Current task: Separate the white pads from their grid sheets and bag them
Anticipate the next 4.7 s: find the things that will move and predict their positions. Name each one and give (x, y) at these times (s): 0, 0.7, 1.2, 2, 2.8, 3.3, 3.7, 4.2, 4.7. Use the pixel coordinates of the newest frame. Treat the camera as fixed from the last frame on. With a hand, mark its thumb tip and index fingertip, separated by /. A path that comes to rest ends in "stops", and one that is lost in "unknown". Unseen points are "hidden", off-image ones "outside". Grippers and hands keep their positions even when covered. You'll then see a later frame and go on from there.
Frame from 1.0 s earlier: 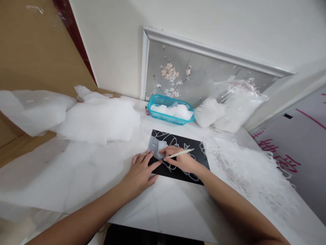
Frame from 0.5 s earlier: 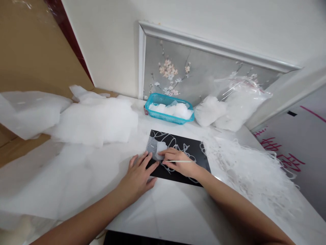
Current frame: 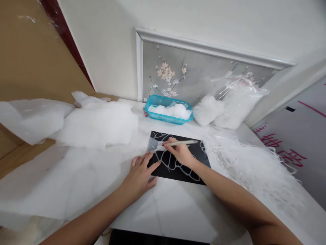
white pen-shaped craft tool: (181, 143) (228, 136) (224, 136) (205, 142) (204, 162) (208, 151) (205, 153) (208, 149) (207, 153)
white cut-out grid sheet: (176, 159) (180, 152) (195, 162) (192, 163) (187, 165) (190, 167) (190, 167) (186, 167) (185, 166)
small stack of white pads: (162, 146) (194, 135) stops
translucent white pad: (153, 144) (157, 147) (181, 158) (175, 160) (174, 160) (173, 165) (174, 166) (177, 159) (181, 157)
translucent white pad: hidden (151, 145) (171, 154) (169, 152) (170, 151) (170, 153) (171, 154) (172, 152) (179, 152)
left hand: (153, 174)/(160, 163) (191, 179)/(194, 162) (209, 204)/(212, 191) (178, 152)/(173, 148) (181, 158)/(175, 149) (179, 154)/(173, 146) (179, 156)/(174, 148) (178, 152)/(178, 143) (186, 159)/(177, 155)
right hand: (166, 145)/(165, 147) (208, 131)/(212, 134) (202, 132)/(203, 137) (190, 143)/(190, 146) (185, 155)/(185, 159) (188, 151)/(192, 157) (186, 153)/(190, 159) (189, 148)/(192, 155) (193, 149)/(193, 155)

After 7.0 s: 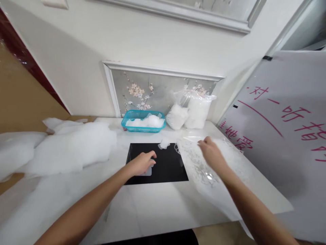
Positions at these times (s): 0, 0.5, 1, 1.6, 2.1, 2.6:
white pen-shaped craft tool: (198, 158) (167, 178) stops
small stack of white pads: (164, 144) (162, 143) (163, 144) (178, 119) (194, 95) (207, 77)
translucent white pad: (146, 171) (146, 172) (148, 162) (158, 110) hidden hidden
translucent white pad: (136, 163) (147, 162) (147, 161) (158, 110) hidden hidden
clear zip bag partly filled with pads: (177, 115) (177, 115) (177, 115) (177, 115) (176, 111) (171, 122)
left hand: (154, 161)/(155, 160) (144, 171)/(141, 169) (146, 163)/(144, 159) (156, 117)/(156, 113) (182, 87)/(178, 89) (160, 74)/(152, 82)
right hand: (201, 146)/(200, 149) (169, 145)/(160, 142) (165, 148)/(163, 144) (175, 123)/(176, 119) (192, 97)/(193, 96) (202, 83)/(205, 82)

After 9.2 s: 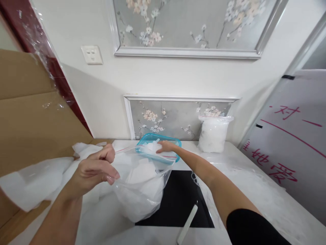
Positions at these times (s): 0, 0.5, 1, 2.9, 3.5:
clear zip bag partly filled with pads: (141, 185) (140, 186) (136, 192) (134, 192) (130, 190)
large bunch of white pads: (151, 148) (165, 143) (161, 125) hidden hidden
left hand: (115, 175)/(117, 178) (115, 180)/(118, 181) (118, 183)/(123, 178) (124, 163)/(125, 165) (116, 163)/(119, 167)
right hand: (157, 153)/(157, 145) (162, 138)/(163, 137) (156, 117)/(157, 118) (138, 176)/(125, 165) (156, 174)/(162, 173)

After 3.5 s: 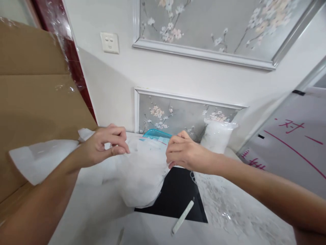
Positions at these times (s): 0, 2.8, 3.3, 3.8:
clear zip bag partly filled with pads: (143, 173) hidden (152, 160) (152, 165)
small bunch of white pads: hidden (159, 139) (161, 133) (163, 125)
right hand: (167, 162)/(172, 162) (168, 147)/(168, 146) unknown

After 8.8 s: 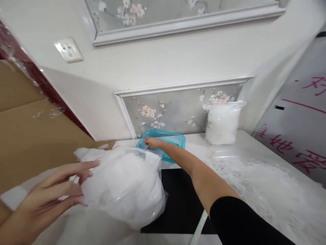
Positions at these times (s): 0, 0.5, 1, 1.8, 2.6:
clear zip bag partly filled with pads: (129, 187) (130, 205) (123, 222) (129, 213) (133, 214)
thin white pad: (146, 144) (107, 164) hidden hidden hidden
left hand: (77, 193)/(80, 204) (92, 196)/(89, 200) (96, 189)/(85, 195) (86, 184)/(99, 164) (81, 183)/(89, 160)
right hand: (149, 148)/(148, 147) (111, 173)/(104, 154) (113, 192)/(107, 183) (142, 161)/(147, 151) (92, 187)/(98, 183)

